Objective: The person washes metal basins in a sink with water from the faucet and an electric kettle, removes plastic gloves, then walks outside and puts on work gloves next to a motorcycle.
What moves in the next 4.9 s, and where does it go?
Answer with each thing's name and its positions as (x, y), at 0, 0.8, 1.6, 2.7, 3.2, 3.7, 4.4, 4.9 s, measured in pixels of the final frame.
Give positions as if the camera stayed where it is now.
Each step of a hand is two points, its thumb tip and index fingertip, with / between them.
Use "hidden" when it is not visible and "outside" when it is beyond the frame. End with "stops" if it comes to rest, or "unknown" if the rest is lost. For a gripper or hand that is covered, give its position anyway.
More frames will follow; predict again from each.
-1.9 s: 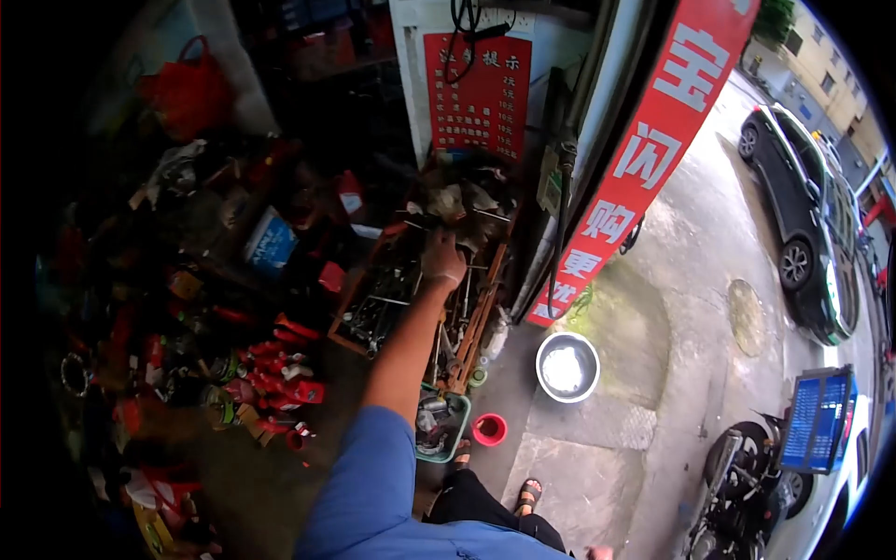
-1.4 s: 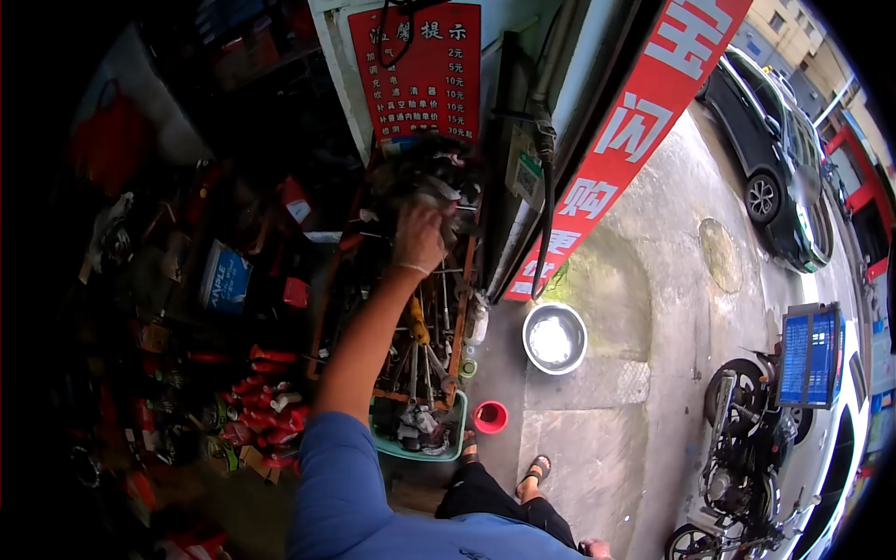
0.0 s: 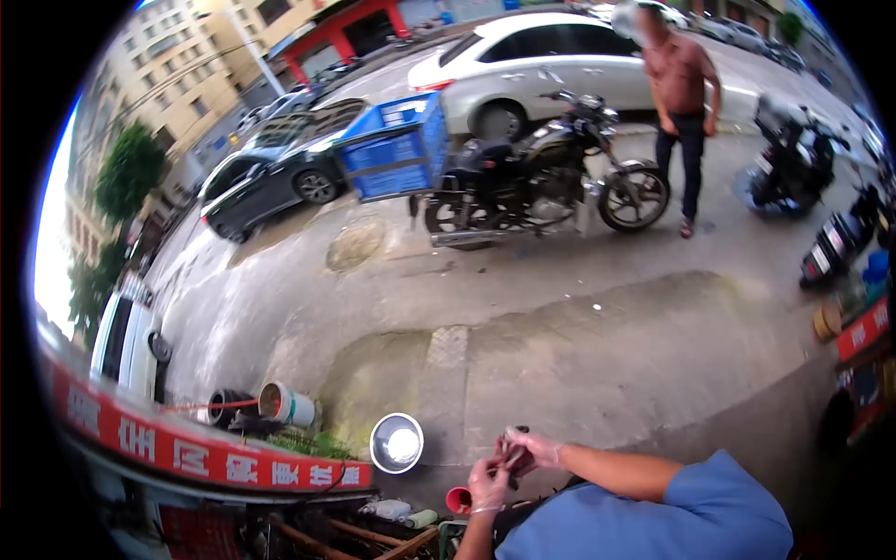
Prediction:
dirty white and grey work glove: (512, 456) (684, 300) (742, 221) (717, 214) (700, 212) (722, 223) stops
left hand: (498, 469)/(494, 464) (663, 302)/(664, 307) (732, 231)/(734, 231) (716, 216)/(718, 229) (703, 220)/(699, 220) (719, 223)/(711, 225) stops
right hand: (509, 435)/(505, 454) (692, 302)/(688, 305) (743, 229)/(742, 227) (725, 226)/(722, 222) (720, 215)/(715, 228) (717, 225)/(714, 227) stops

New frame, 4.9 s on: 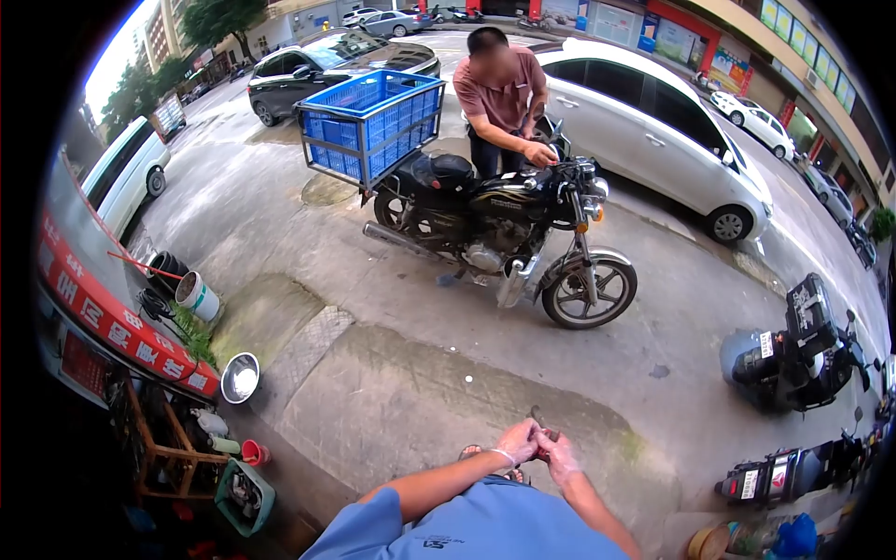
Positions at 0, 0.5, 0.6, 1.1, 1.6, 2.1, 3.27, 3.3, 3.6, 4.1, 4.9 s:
dirty white and grey work glove: (539, 431) (546, 435) (546, 435) (545, 428) (560, 415) (575, 413) (382, 317) (384, 311) (401, 233) (380, 255) (354, 240)
left hand: (542, 437)/(536, 433) (545, 436)/(541, 431) (544, 434)/(540, 430) (550, 446)/(556, 436) (547, 396)/(558, 397) (573, 398)/(589, 405) (364, 324)/(370, 330) (359, 331)/(364, 337) (338, 389)/(335, 393) (318, 275)/(321, 281) (356, 230)/(358, 242)
right hand: (544, 432)/(540, 433) (548, 435)/(549, 431) (548, 435)/(550, 432) (555, 431)/(555, 429) (546, 425)/(554, 430) (537, 436)/(547, 437) (392, 303)/(396, 299) (394, 289)/(399, 284) (395, 223)/(396, 222) (387, 247)/(388, 248) (359, 236)/(358, 240)

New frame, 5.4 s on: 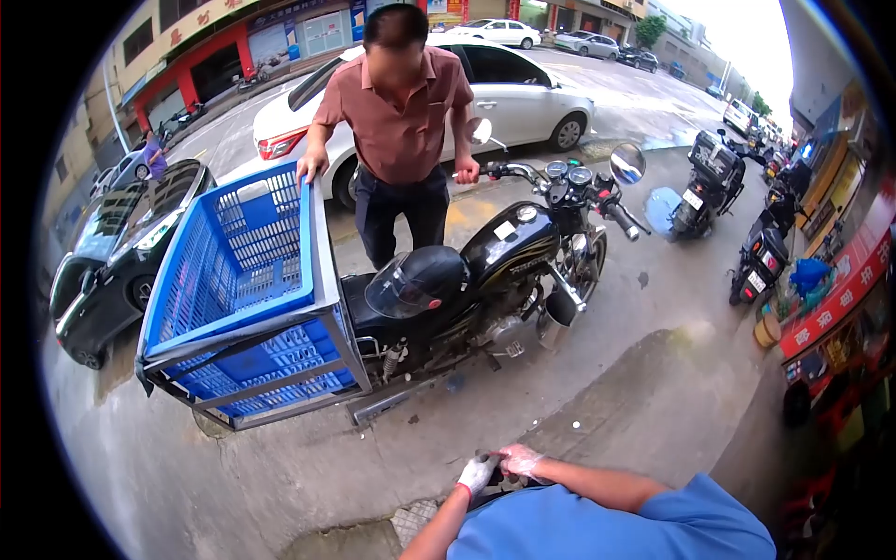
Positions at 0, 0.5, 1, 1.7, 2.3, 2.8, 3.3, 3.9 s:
dirty white and grey work glove: (500, 468) (498, 415) (511, 406) (557, 410) (532, 410) (473, 381) (383, 369) (353, 424)
left hand: (499, 456)/(503, 460) (493, 405)/(498, 410) (460, 376)/(465, 378) (456, 393)/(461, 395) (345, 417)/(359, 408) (318, 402)/(324, 390) (287, 403)/(295, 390) (276, 399)/(285, 388)
right hand: (504, 464)/(498, 462) (509, 408)/(504, 406) (525, 401)/(524, 404) (570, 396)/(567, 402) (546, 394)/(542, 397) (476, 367)/(472, 367) (384, 357)/(382, 356) (355, 404)/(364, 387)

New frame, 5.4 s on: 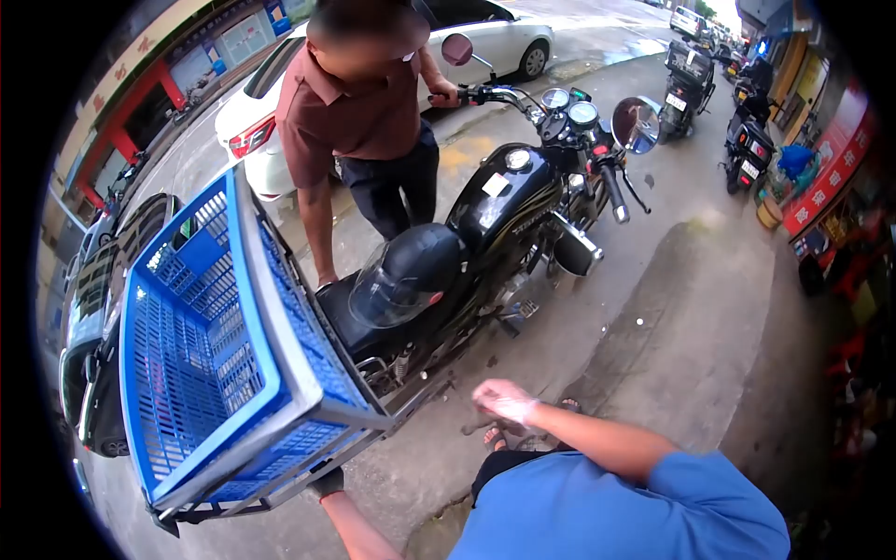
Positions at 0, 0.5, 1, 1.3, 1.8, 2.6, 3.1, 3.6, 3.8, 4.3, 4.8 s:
dirty white and grey work glove: (493, 420) (533, 393) (536, 372) (562, 360) (555, 333) (532, 303) (525, 310) (530, 284) (546, 252) (567, 273) (584, 281)
black motorcycle with blue crate: (469, 255) (464, 249) (468, 246) (468, 246) (475, 238) (468, 231) (468, 229) (468, 242) stops
left hand: (330, 456)/(320, 448) (303, 469)/(307, 454) (485, 407)/(496, 409) (554, 355)/(557, 358) (551, 331)/(554, 330) (532, 305)/(533, 307) (524, 308)/(526, 313) (530, 278)/(535, 285) (543, 258)/(546, 257) (569, 267)/(562, 270) (593, 273)/(589, 272)
right hand: (479, 401)/(476, 399) (534, 373)/(533, 378) (535, 366)/(536, 371) (574, 340)/(570, 341) (615, 192)/(614, 190) (642, 124)/(648, 104) (641, 111)/(646, 107) (616, 161)/(616, 155) (595, 236)/(594, 234) (583, 276)/(578, 263) (583, 280)/(580, 279)

